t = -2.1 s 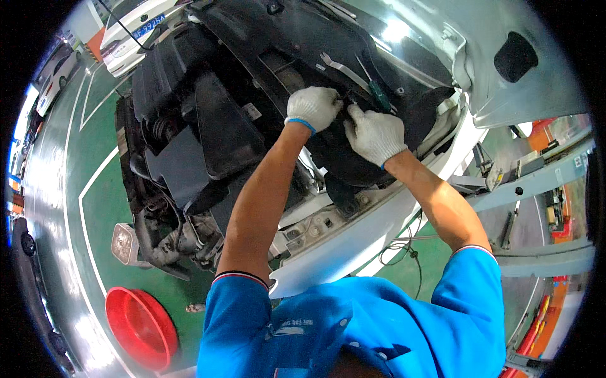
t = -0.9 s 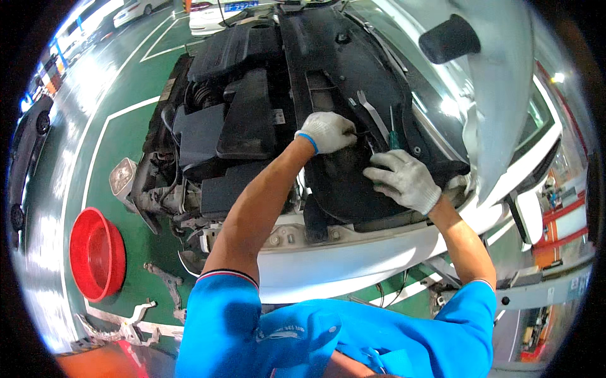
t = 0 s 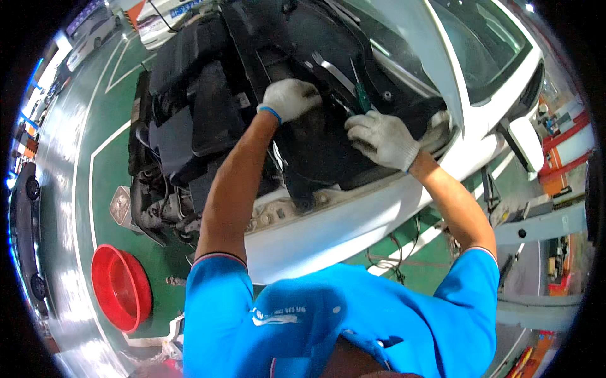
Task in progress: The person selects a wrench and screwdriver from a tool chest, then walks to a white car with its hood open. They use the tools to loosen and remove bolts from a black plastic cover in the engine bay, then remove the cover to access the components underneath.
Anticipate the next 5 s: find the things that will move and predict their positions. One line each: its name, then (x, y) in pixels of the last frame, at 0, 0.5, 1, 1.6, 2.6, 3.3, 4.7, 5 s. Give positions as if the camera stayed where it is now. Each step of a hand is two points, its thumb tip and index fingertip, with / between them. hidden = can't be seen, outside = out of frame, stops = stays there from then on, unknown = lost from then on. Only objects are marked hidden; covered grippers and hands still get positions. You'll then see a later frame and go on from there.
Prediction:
left hand: (319, 101)/(313, 98) (320, 98)/(314, 96) (320, 85)/(322, 81) (307, 95)/(310, 89) (307, 91)/(314, 85) (311, 95)/(319, 87) (320, 98)/(328, 89) (324, 95)/(329, 86)
right hand: (357, 148)/(354, 138) (353, 142)/(352, 135) (327, 143)/(329, 134) (336, 149)/(340, 135) (352, 143)/(354, 135) (317, 138)/(320, 126) (352, 149)/(354, 141) (306, 128)/(308, 120)

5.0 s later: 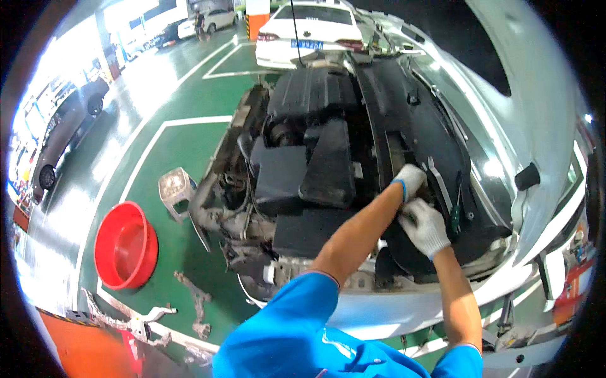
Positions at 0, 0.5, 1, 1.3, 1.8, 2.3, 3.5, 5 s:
right hand: (404, 218)/(408, 212) (423, 241)/(426, 235) (436, 248)/(437, 241) (409, 233)/(413, 225) (429, 247)/(434, 240) (442, 254)/(445, 247) (438, 257)/(441, 249) (410, 233)/(414, 224)

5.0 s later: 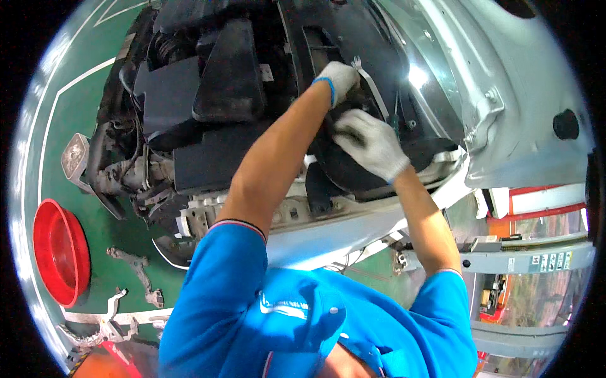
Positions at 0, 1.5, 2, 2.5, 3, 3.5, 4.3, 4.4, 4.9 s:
ratchet wrench with green handle: hidden (383, 130) (368, 121) (368, 120) (367, 120) (380, 128) (383, 130) (381, 131) (373, 122)
left hand: (337, 93)/(351, 84) (349, 92)/(354, 86) (336, 95)/(352, 87) (344, 94)/(354, 86) (339, 95)/(351, 85) (366, 84)/(364, 84) (360, 94)/(361, 92) (360, 95)/(361, 93) (355, 94)/(357, 93)
right hand: (346, 142)/(349, 131) (377, 160)/(381, 150) (358, 151)/(358, 139) (342, 142)/(343, 131) (358, 152)/(359, 143) (387, 161)/(387, 144) (379, 160)/(382, 147) (378, 158)/(380, 146) (368, 157)/(369, 145)

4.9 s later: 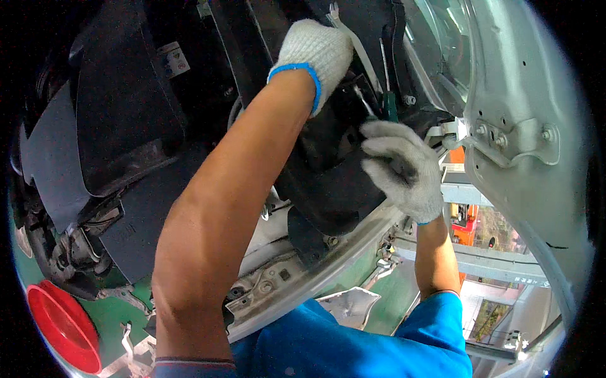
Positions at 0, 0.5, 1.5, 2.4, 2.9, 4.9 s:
ratchet wrench with green handle: (371, 114) (370, 118) (352, 114) (365, 121) (354, 107) (372, 112)
left hand: (328, 58)/(329, 54) (320, 61)/(328, 54) (325, 54)/(329, 49) (306, 64)/(325, 52) (307, 60)/(320, 50) (319, 52)/(320, 47)
right hand: (366, 169)/(368, 153) (363, 171)/(362, 156) (339, 168)/(338, 152) (358, 158)/(372, 132) (330, 166)/(340, 151) (367, 159)/(369, 150)

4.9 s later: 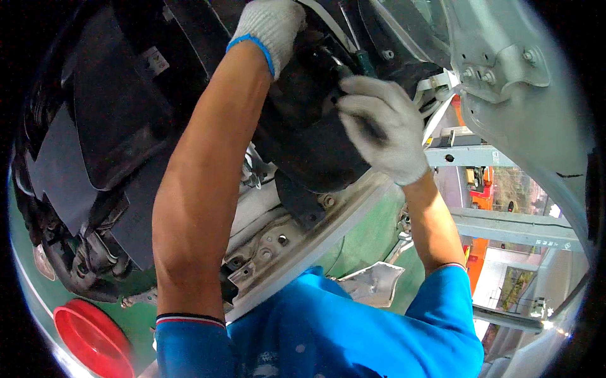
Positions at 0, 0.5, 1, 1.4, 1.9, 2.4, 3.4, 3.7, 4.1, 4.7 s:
ratchet wrench with green handle: (342, 69) (349, 76) (345, 77) (352, 84) (362, 14) hidden hidden hidden hidden hidden
left hand: (288, 29)/(289, 24) (279, 33)/(286, 23) (293, 24)/(296, 20) (299, 18)/(300, 17) (297, 22)/(300, 24) outside/(311, 9) (320, 17)/(319, 11) (323, 6)/(321, 14) (326, 4)/(313, 17) (327, 27)/(316, 19)
right hand: (348, 116)/(346, 105) (353, 102)/(363, 81) (338, 85)/(346, 66) (349, 96)/(354, 73) (355, 13)/outside (323, 69)/(323, 67) (335, 69)/(339, 71) (337, 69)/(342, 72) (340, 75)/(343, 76) (389, 141)/(392, 127)

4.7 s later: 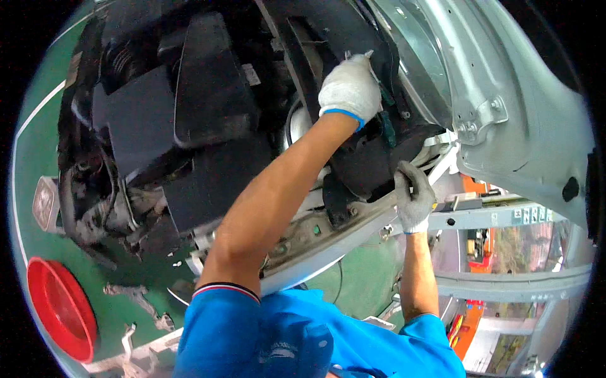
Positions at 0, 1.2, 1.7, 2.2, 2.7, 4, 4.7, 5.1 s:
left hand: (365, 84)/(358, 78) (337, 109)/(331, 99) (332, 104)/(324, 97) (335, 103)/(326, 92) (332, 103)/(324, 92) (336, 103)/(327, 95) stops
right hand: (398, 175)/(402, 164) (382, 180)/(389, 174) (380, 182)/(387, 175) (378, 181)/(381, 176) (374, 181)/(377, 174) stops

